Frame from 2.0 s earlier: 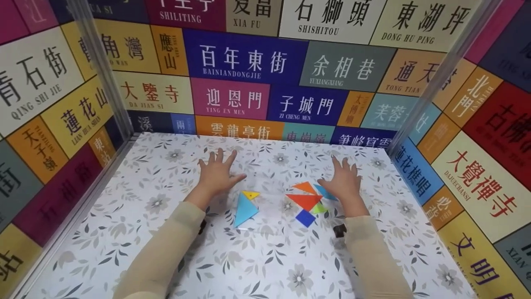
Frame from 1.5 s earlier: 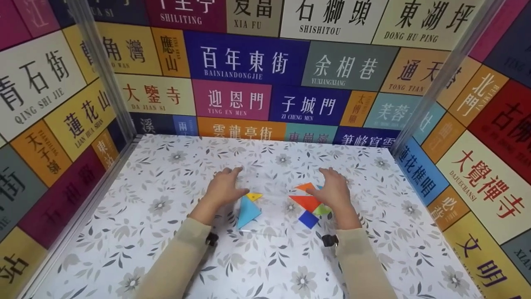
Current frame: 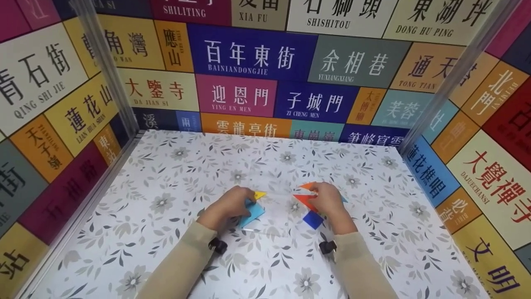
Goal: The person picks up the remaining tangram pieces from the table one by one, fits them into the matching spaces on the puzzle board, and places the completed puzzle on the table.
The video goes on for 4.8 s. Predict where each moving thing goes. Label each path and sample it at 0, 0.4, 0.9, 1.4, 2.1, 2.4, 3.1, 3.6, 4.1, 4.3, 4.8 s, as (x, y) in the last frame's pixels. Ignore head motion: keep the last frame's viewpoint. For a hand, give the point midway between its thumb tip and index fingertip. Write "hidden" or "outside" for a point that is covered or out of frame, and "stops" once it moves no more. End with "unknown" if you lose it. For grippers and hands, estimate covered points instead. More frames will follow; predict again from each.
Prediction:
large red tangram triangle: (306, 200) (306, 200) (304, 199) (304, 199) (303, 199) (303, 198) (302, 198) (301, 197) (301, 190) (303, 190) (308, 187)

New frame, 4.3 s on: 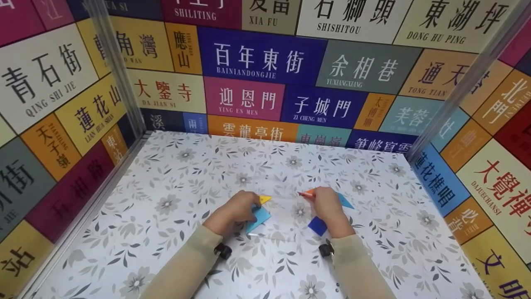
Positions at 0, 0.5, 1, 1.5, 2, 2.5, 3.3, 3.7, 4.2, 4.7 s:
large red tangram triangle: (310, 195) (315, 193) (317, 187) (314, 190) (309, 190) (304, 193) (298, 200) (294, 204) (290, 210) (287, 214)
right hand: (318, 194) (327, 188) (327, 182) (324, 181) (318, 181) (313, 184) (307, 188) (302, 192) (297, 198) (294, 201)

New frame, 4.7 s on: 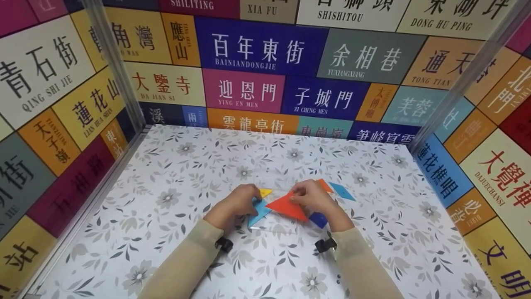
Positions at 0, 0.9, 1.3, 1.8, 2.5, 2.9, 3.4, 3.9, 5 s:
large red tangram triangle: (288, 207) (284, 211) (283, 213) (280, 216) (277, 219) (276, 220) (275, 221) stops
right hand: (295, 194) (291, 197) (289, 199) (285, 203) (283, 205) (281, 206) (281, 209) stops

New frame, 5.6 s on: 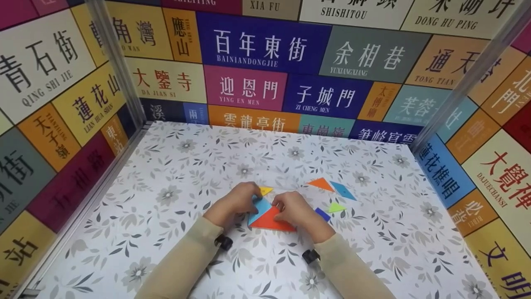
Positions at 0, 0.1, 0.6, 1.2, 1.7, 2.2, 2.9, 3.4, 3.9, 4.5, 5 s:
right hand: (278, 209) (278, 209) (278, 212) (279, 213) (279, 213) (280, 211) (282, 209) (282, 207) (291, 199) (305, 192) (314, 187)

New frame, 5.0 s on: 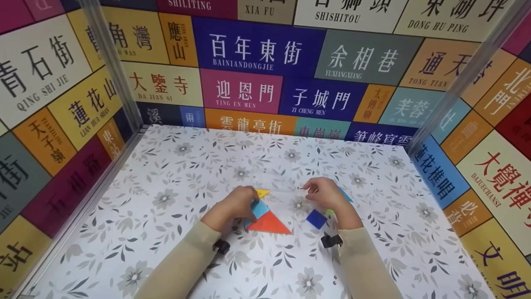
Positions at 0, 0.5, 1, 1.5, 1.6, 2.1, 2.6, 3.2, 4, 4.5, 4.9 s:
blue tangram parallelogram: (346, 196) (346, 196) (346, 196) (346, 196) (346, 196) (346, 196) (346, 196) (346, 196) (337, 189) stops
right hand: (310, 190) (316, 189) (322, 192) (324, 191) (324, 190) (328, 189) (332, 187) (334, 183) (342, 183) stops

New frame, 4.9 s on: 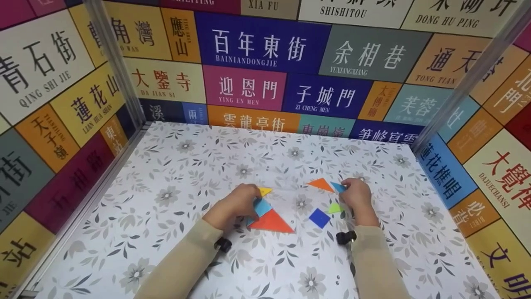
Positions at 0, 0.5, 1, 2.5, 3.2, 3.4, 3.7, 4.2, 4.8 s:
right hand: (347, 185) (348, 188) (350, 190) (351, 189) (360, 186) (360, 186) (359, 185) (353, 181) (347, 179)

